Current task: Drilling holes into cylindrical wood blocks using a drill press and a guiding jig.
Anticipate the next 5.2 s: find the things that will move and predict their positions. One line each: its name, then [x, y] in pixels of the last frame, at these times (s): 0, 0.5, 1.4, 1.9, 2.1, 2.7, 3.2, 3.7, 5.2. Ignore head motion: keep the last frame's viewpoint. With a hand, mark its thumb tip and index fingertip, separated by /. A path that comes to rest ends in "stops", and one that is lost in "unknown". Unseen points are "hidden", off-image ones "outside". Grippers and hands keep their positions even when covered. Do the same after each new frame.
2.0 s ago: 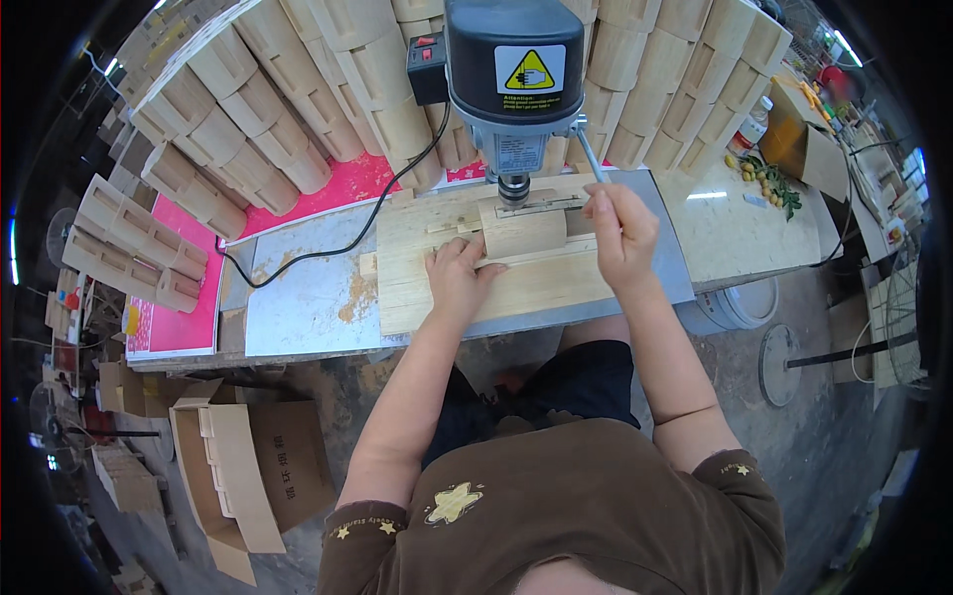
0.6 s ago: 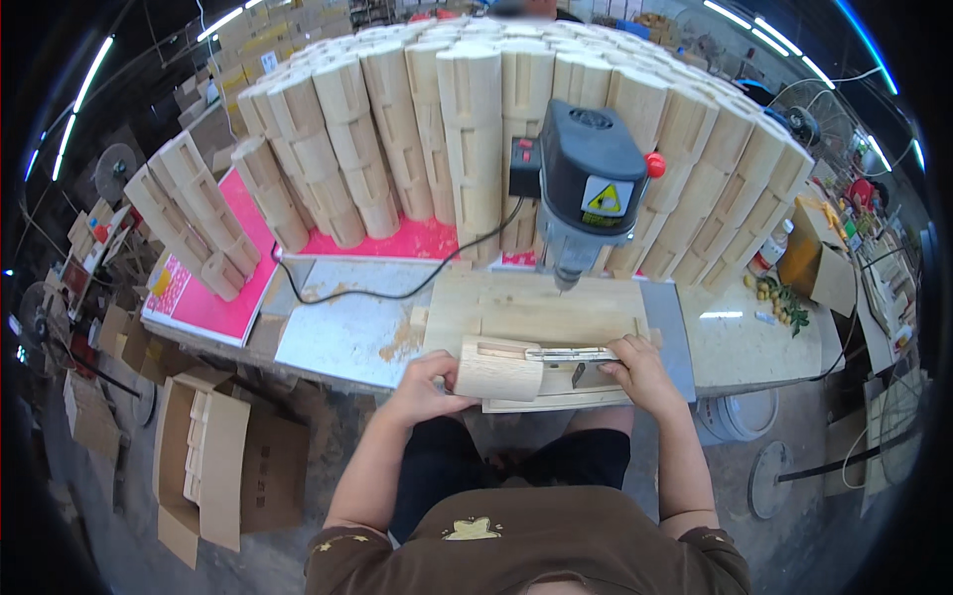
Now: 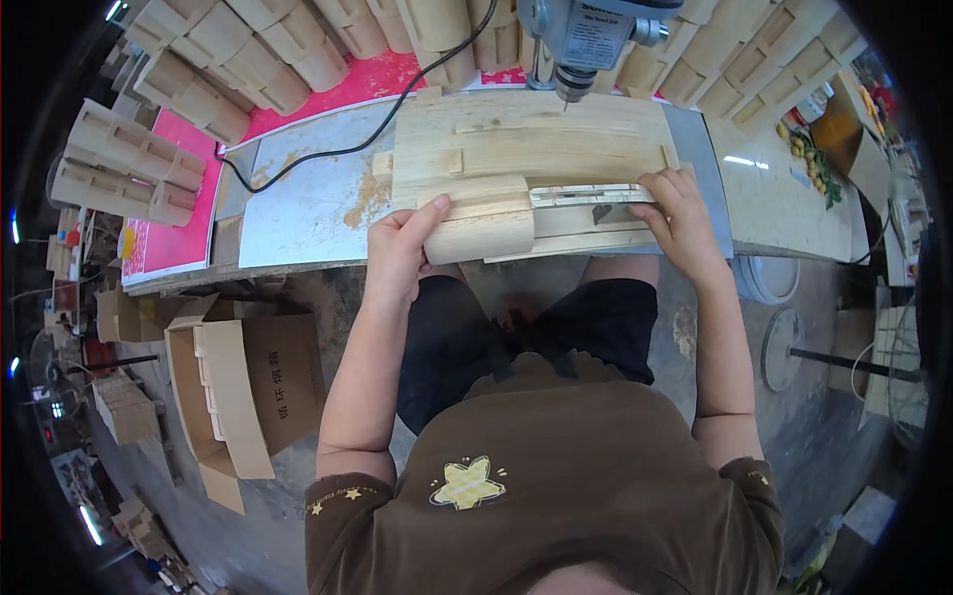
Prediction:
grooved cylindrical wood block: [476, 219] [561, 184] [531, 141] [530, 141] [533, 141] [563, 142] [566, 142] [564, 142] [450, 239]
wooden guiding jig: [573, 217] [592, 197] [578, 149] [577, 149] [580, 149] [604, 152] [607, 151] [606, 153] [545, 232]
drill press feed lever with red knob: hidden hidden [676, 1] [670, 72] [659, 81] [671, 5] [669, 65] [651, 85] hidden
left hand: [441, 196]/[438, 226] [545, 239]/[516, 186] [509, 188]/[496, 142] [506, 186]/[493, 153] [508, 189]/[496, 145] [529, 186]/[516, 143] [538, 186]/[523, 145] [537, 186]/[522, 144] [416, 220]/[416, 248]
right hand: [638, 207]/[643, 184] [636, 198]/[645, 165] outside [684, 108]/[686, 78] [651, 125]/[651, 102] outside [696, 89]/[684, 88] [653, 126]/[651, 114] [610, 217]/[612, 192]

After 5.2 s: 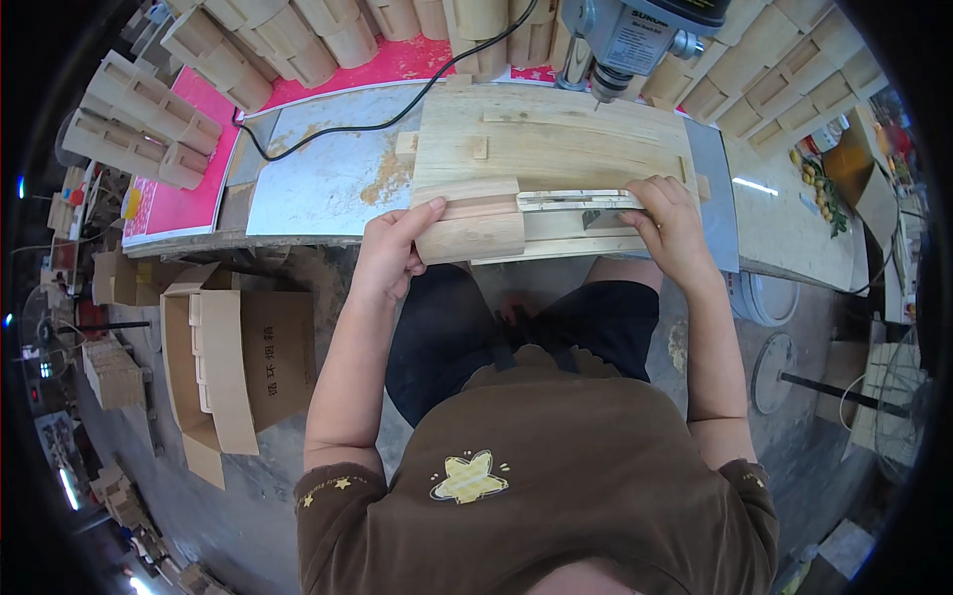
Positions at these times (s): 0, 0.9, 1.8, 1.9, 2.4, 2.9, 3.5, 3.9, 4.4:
grooved cylindrical wood block: [469, 222] [578, 133] [562, 134] [561, 133] [560, 135] [591, 135] stops
wooden guiding jig: [563, 225] [603, 146] [601, 149] [600, 148] [598, 150] [626, 151] stops
drill press feed lever with red knob: hidden outside [711, 73] [709, 78] [684, 87] [701, 18] [686, 89] [709, 75] outside
left hand: [438, 199]/[434, 227] [545, 189]/[531, 134] [528, 180]/[517, 138] [528, 180]/[516, 138] [525, 180]/[514, 139] [555, 180]/[547, 144] [555, 179]/[548, 140] [555, 179]/[547, 140] [568, 171]/[553, 139]
right hand: [627, 216]/[631, 192] [643, 151]/[654, 101] [737, 80]/[734, 75] [728, 98]/[724, 79] [682, 126]/[683, 109] outside [677, 132]/[675, 114] [726, 91]/[720, 84] [695, 69]/[690, 54]

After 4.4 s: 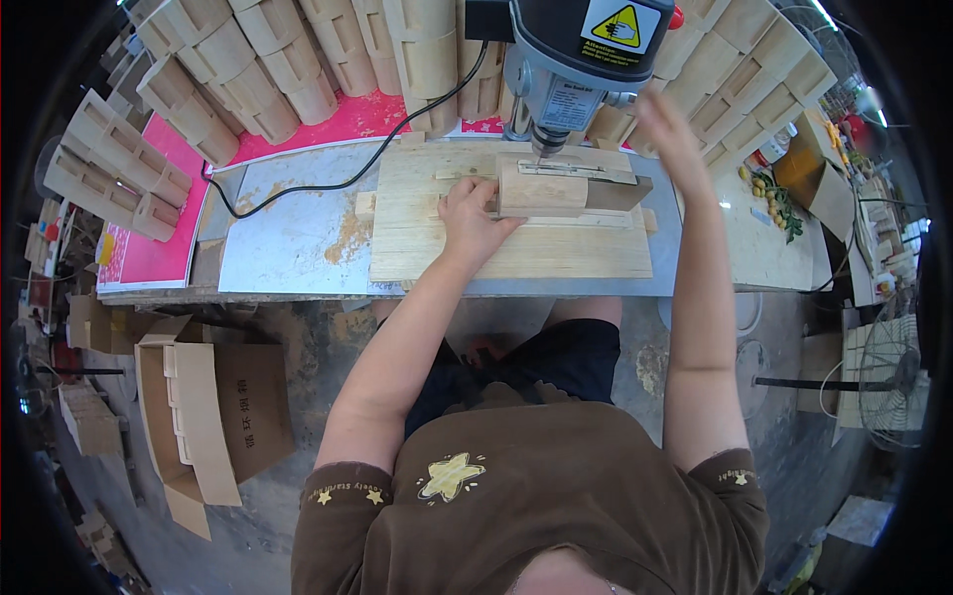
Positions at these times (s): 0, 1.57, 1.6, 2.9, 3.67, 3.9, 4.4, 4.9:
grooved cylindrical wood block: [542, 186] [129, 224] [125, 222] [129, 202] stops
grooved cylindrical wood block: [167, 85] [167, 85] [167, 85] [167, 83] [202, 127] [347, 215] [428, 258] [505, 239]
wooden guiding jig: [578, 193] [530, 267] [528, 269] [532, 281] [526, 275] [556, 260] [527, 253] [540, 246]
left hand: [518, 220]/[502, 190] [150, 228]/[132, 236] [146, 225]/[128, 234] [182, 95]/[135, 113] [201, 140]/[182, 123] [333, 203]/[327, 173] [439, 240]/[434, 223] [445, 189]/[439, 176]
right hand: [632, 111]/[629, 95] [595, 274]/[596, 252] [596, 276]/[598, 254] [600, 294]/[603, 273] [593, 287]/[595, 265] [611, 264]/[610, 242] [582, 240]/[576, 219] [577, 241]/[582, 206]

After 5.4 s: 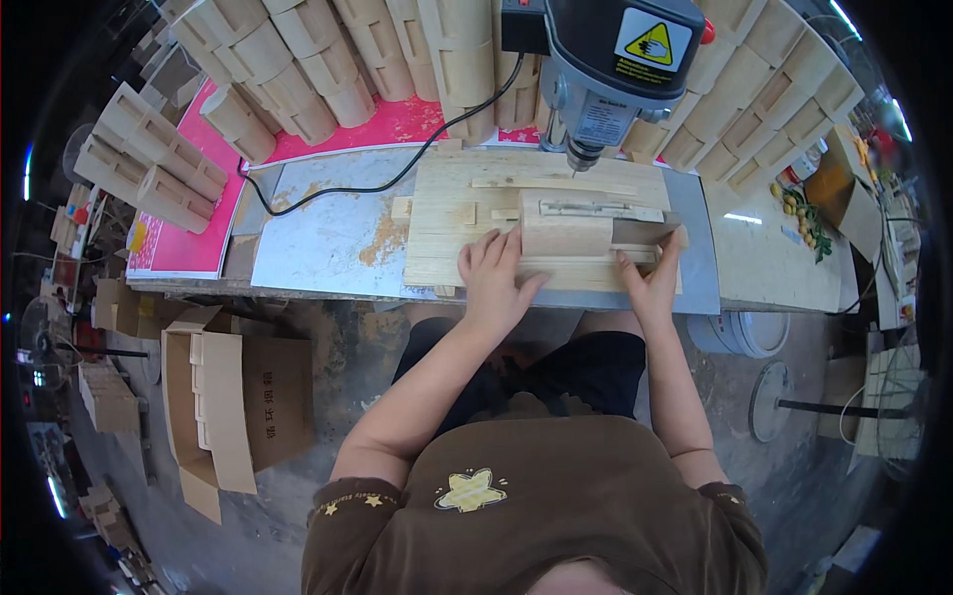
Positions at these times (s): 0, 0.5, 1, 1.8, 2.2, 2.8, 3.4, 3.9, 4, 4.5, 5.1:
grooved cylindrical wood block: [566, 223] [543, 197] [543, 197] [539, 199] [535, 200] [533, 202] [569, 198] [568, 201] [569, 202] [567, 201] [541, 217]
wooden guiding jig: [596, 235] [581, 206] [581, 206] [577, 207] [573, 209] [575, 210] [604, 206] [604, 211] [606, 213] [604, 209] [581, 227]
drill press feed lever with red knob: [700, 42] [700, 42] [700, 42] [681, 89] [663, 132] [672, 121] [683, 107] [655, 147] [654, 149] [680, 72] [697, 40]
left hand: [541, 277]/[512, 228] [516, 241]/[498, 194] [505, 240]/[503, 198] [498, 238]/[500, 201] [497, 239]/[497, 205] [497, 240]/[494, 218] [526, 238]/[529, 200] [527, 234]/[528, 210] [527, 234]/[528, 211] [531, 239]/[527, 202] [510, 250]/[500, 228]
right hand: [619, 254]/[670, 222] [624, 223]/[655, 201] [646, 220]/[651, 201] [696, 43]/[709, 62] [671, 170]/[670, 157] [682, 114]/[685, 127] [705, 83]/[699, 101] [642, 192]/[641, 179] [637, 194]/[639, 178] [688, 11]/[685, 31] [625, 226]/[630, 208]

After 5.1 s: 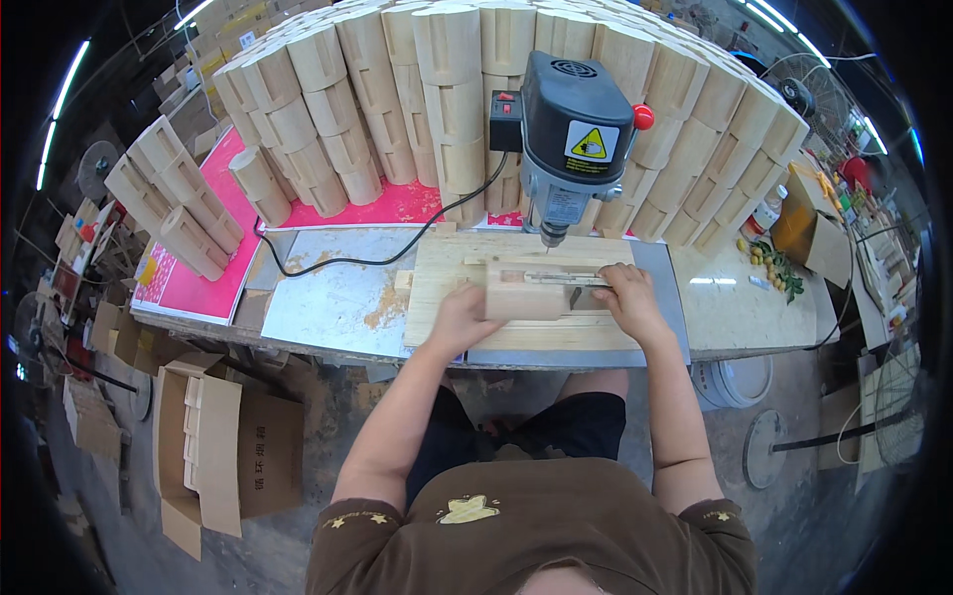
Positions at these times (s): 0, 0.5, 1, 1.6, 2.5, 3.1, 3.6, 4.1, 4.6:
grooved cylindrical wood block: [524, 290] [450, 330] [530, 323] [545, 271] [530, 271] [527, 272] [549, 272] stops
wooden guiding jig: [558, 297] [543, 336] [556, 331] [566, 280] [563, 277] [560, 279] [581, 280] stops
drill press feed lever with red knob: [637, 126] [637, 126] [637, 126] [637, 126] [643, 159] [616, 215] [640, 156] [615, 202] [615, 221]
left hand: [497, 319]/[489, 300] [422, 309]/[417, 330] [504, 319]/[498, 328] [518, 315]/[506, 273] [504, 308]/[494, 273] [499, 309]/[492, 274] [518, 310]/[510, 273] [523, 309]/[515, 275] [529, 308]/[521, 271]
right hand: [597, 294]/[600, 278] [582, 322]/[588, 306] [583, 322]/[591, 307] [589, 276]/[594, 252] [652, 119]/[656, 123] [611, 255]/[612, 231] [642, 96]/[646, 106] [641, 202]/[639, 208] [619, 253]/[613, 245]

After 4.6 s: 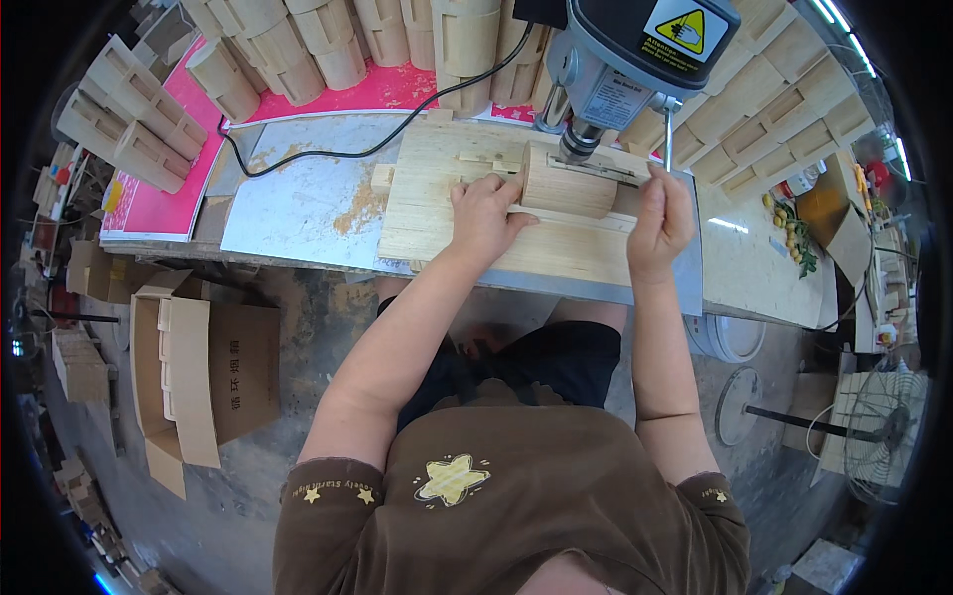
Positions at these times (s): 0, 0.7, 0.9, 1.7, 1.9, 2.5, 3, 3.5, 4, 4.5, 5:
grooved cylindrical wood block: [569, 181] [570, 180] [549, 193] [448, 252] [480, 247] [549, 232] [538, 176] [541, 178] [539, 176] [529, 176] [572, 181]
wooden guiding jig: [599, 193] [606, 194] [590, 209] [546, 260] [551, 259] [572, 241] [567, 186] [580, 190] [579, 188] [569, 187] [606, 193]
drill press feed lever with red knob: [669, 140] [731, 41] [731, 41] [731, 41] [731, 41] [731, 41] [731, 41] [725, 61] [670, 137] [686, 107] [702, 104]
left hand: [531, 219]/[527, 175] [537, 214]/[530, 175] [514, 226]/[506, 192] [414, 223]/[408, 252] [447, 216]/[443, 245] [513, 275]/[505, 228] [501, 216]/[491, 171] [502, 216]/[500, 171] [500, 217]/[499, 171] [500, 218]/[495, 173] [530, 220]/[526, 178]
right hand: [661, 178]/[653, 166] [651, 152]/[645, 138] [624, 201]/[626, 185] [603, 252]/[613, 230] [602, 254]/[614, 230] [606, 245]/[621, 206] [595, 189]/[613, 142] [731, 21]/[722, 9] [669, 180]/[664, 167] [735, 96]/[720, 101] [742, 78]/[732, 89]

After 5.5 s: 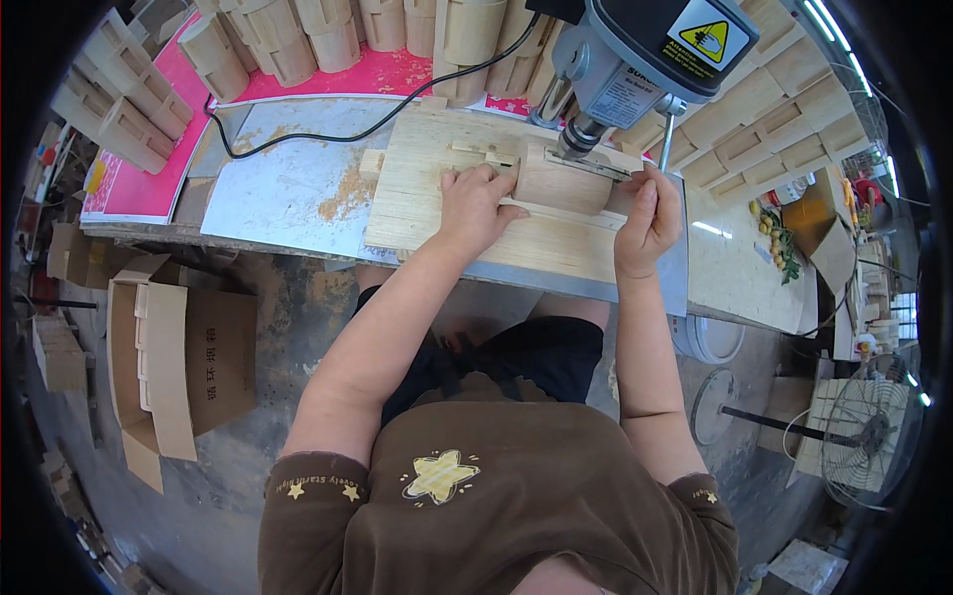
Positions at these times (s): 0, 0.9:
left hand: [520, 215]/[517, 171] [515, 219]/[507, 188]
right hand: [648, 183]/[645, 166] [626, 220]/[630, 194]

